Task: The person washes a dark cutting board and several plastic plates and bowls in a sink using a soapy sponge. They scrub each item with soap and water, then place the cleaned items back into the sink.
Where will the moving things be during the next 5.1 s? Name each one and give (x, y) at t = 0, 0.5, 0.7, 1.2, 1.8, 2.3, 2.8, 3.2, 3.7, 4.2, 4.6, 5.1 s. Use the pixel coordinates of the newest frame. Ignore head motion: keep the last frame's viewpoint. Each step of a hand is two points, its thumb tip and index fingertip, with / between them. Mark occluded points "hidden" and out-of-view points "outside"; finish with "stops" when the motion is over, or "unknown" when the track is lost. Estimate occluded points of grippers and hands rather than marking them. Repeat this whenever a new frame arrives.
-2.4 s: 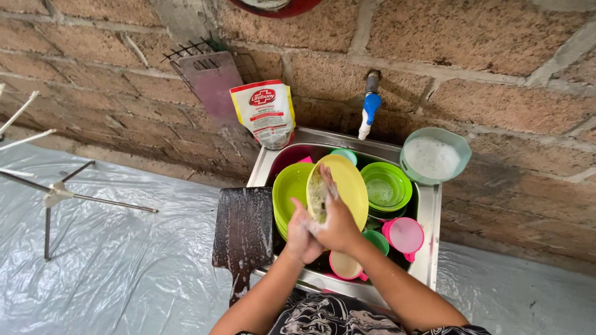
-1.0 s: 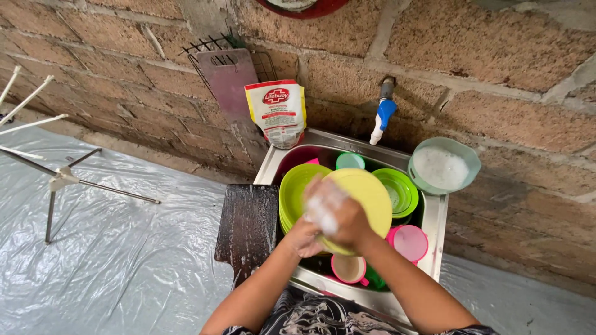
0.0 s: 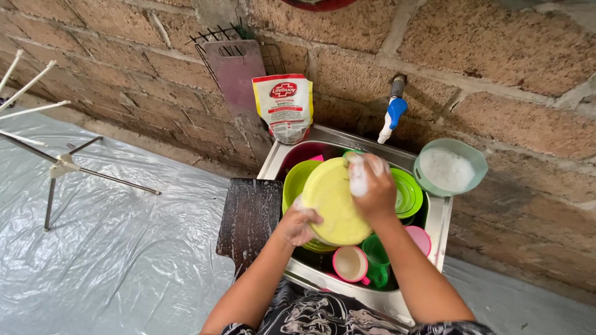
pale yellow plastic plate: (339, 201) (344, 193) (339, 186) (338, 212) (342, 208) (329, 192) (311, 166) (312, 177) (316, 187) (329, 193) (316, 186) (324, 194)
soapy greenish sponge: (359, 174) (320, 211) (314, 229) (375, 183) (349, 173) (336, 176) (321, 196) (360, 176) (355, 178) (303, 202) (341, 171) (307, 202)
left hand: (320, 224)/(323, 189) (313, 184)/(334, 183) (305, 200)/(313, 196) (313, 230)/(323, 197) (310, 201)/(328, 200) (295, 185)/(322, 182) (295, 184)/(314, 170) (326, 206)/(320, 186) (279, 198)/(279, 187) (292, 196)/(305, 187) (276, 192)/(284, 182) (278, 190)/(286, 170)
right hand: (352, 170)/(357, 161) (310, 213)/(318, 203) (303, 235)/(300, 218) (366, 170)/(369, 175) (342, 170)/(351, 164) (327, 173)/(330, 162) (295, 196)/(307, 176) (337, 177)/(349, 169) (342, 177)/(361, 173) (293, 205)/(287, 193) (331, 170)/(337, 168) (299, 213)/(296, 215)

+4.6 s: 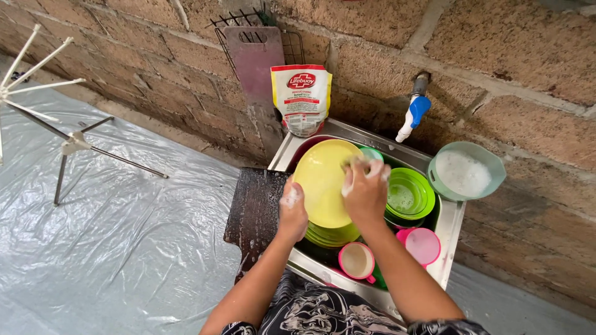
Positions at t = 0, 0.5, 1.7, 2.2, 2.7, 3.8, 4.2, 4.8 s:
pale yellow plastic plate: (331, 183) (340, 192) (303, 199) (306, 202) (274, 206) (268, 194) (264, 208) (269, 207)
soapy greenish sponge: (359, 170) (322, 199) (311, 213) (287, 207) (309, 193) (300, 214) (295, 227) (305, 238)
left hand: (290, 185)/(298, 176) (294, 184)/(304, 164) (264, 187)/(270, 173) (261, 189)/(272, 175) (234, 192)/(237, 180) (227, 199)/(226, 188) (230, 215)/(227, 209) (241, 216)/(232, 207)
right hand: (349, 168)/(356, 167) (312, 208)/(310, 211) (307, 222)/(304, 218) (285, 219)/(280, 218) (309, 201)/(309, 205) (292, 211)/(299, 208) (284, 226)/(289, 222) (297, 236)/(301, 231)

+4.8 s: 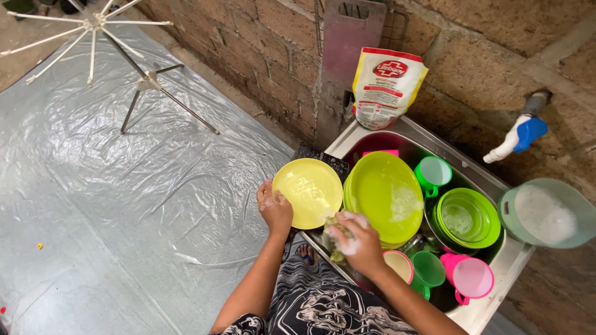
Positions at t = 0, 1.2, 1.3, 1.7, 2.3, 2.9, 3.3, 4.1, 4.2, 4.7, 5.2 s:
lime green plastic plate: (386, 198) (384, 198) (386, 196) (404, 187) (464, 210) (473, 209) (470, 215) (455, 232) (455, 236) (444, 207) (480, 238)
soapy greenish sponge: (339, 234) (418, 239) (421, 239) (471, 233) (515, 198) (529, 203) (509, 207) (460, 195) (422, 203) (469, 217) (439, 197)
left hand: (278, 194)/(272, 182) (348, 180)/(341, 167) (351, 180)/(343, 164) (370, 185)/(370, 164) (403, 213)/(403, 186) (410, 220)/(412, 188) (406, 226)/(413, 196) (387, 232)/(403, 205) (387, 233)/(401, 208) (383, 218)/(392, 188) (412, 206)/(422, 207)
right hand: (332, 231)/(337, 226) (424, 223)/(430, 225) (427, 224)/(432, 225) (476, 221)/(482, 224) (507, 193)/(513, 194) (538, 196)/(532, 190) (506, 204)/(522, 196) (436, 202)/(439, 213) (400, 208)/(410, 214) (441, 229)/(473, 204) (411, 200)/(455, 180)

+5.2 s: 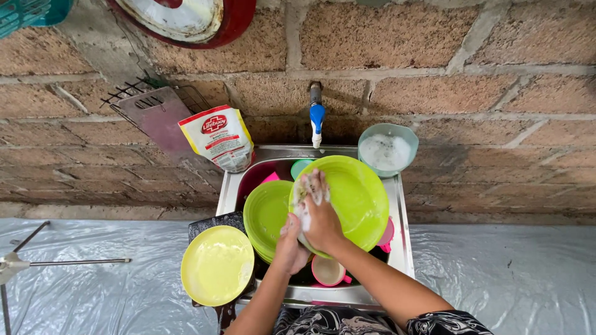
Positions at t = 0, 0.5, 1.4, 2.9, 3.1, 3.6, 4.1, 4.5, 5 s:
lime green plastic plate: (340, 207) (341, 205) (331, 214) (339, 218) (326, 212) (329, 213) (313, 207) (321, 202) (319, 203)
soapy greenish sponge: (306, 194) (304, 208) (335, 187) (321, 185) (300, 225) (332, 182) (337, 210) (312, 223) (343, 179)
left hand: (294, 215)/(309, 206) (284, 210)/(309, 202) (307, 245)/(302, 217) (306, 248)/(304, 220) (293, 243)/(291, 215) (294, 245)/(293, 215) (283, 243)/(278, 212) (291, 241)/(285, 206) (292, 241)/(285, 209)
right hand: (290, 210)/(306, 174) (302, 223)/(297, 205) (327, 196)/(325, 175) (321, 198)/(304, 175) (300, 239)/(287, 227) (318, 200)/(324, 169) (329, 222)/(324, 210) (305, 245)/(296, 220) (335, 191)/(334, 165)

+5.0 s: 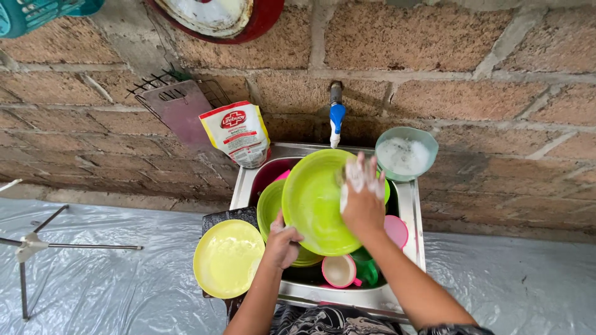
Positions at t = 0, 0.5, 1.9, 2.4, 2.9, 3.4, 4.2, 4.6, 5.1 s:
lime green plastic plate: (329, 202) (346, 214) (347, 218) (324, 199) (346, 206) (323, 200) (330, 199) (351, 224) (326, 212)
soapy greenish sponge: (355, 179) (327, 182) (316, 189) (350, 208) (310, 192) (342, 214) (337, 210) (334, 187) (347, 198)
left hand: (300, 238)/(295, 206) (310, 246)/(308, 210) (309, 243)/(310, 210) (300, 232)/(289, 199) (295, 208)/(311, 202) (273, 211)/(283, 211) (282, 198)/(295, 197) (307, 213)/(315, 218) (285, 207)/(294, 206)
right hand: (347, 190)/(347, 164) (330, 204)/(317, 164) (305, 199)/(302, 193) (334, 218)/(348, 198) (298, 210)/(303, 185) (336, 228)/(327, 218) (333, 227)/(316, 205) (325, 198)/(327, 167) (344, 214)/(331, 190)

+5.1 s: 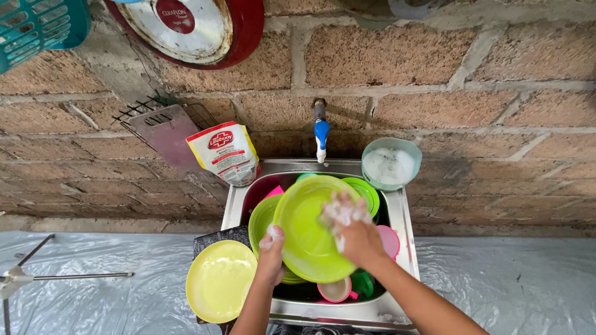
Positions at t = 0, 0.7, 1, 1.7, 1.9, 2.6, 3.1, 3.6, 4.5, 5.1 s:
lime green plastic plate: (319, 228) (341, 238) (327, 228) (327, 223) (328, 220) (319, 213) (321, 211) (329, 221) (334, 236) (310, 218)
soapy greenish sponge: (340, 213) (332, 192) (347, 213) (323, 255) (369, 226) (358, 236) (320, 208) (306, 234) (311, 215) (352, 209)
left hand: (278, 227)/(288, 224) (301, 230)/(308, 225) (293, 234)/(294, 229) (294, 216)/(302, 207) (294, 209)/(294, 197) (291, 247)/(297, 212) (297, 245)/(297, 223) (298, 255)/(302, 242) (311, 266)/(316, 244) (284, 246)/(289, 221)
right hand: (338, 229)/(323, 206) (329, 207)/(322, 176) (338, 223)/(349, 198) (323, 277)/(313, 243) (338, 229)/(351, 220) (343, 233)/(352, 222) (304, 216)/(304, 212) (288, 254)/(282, 246) (295, 230)/(294, 223) (341, 209)/(342, 201)

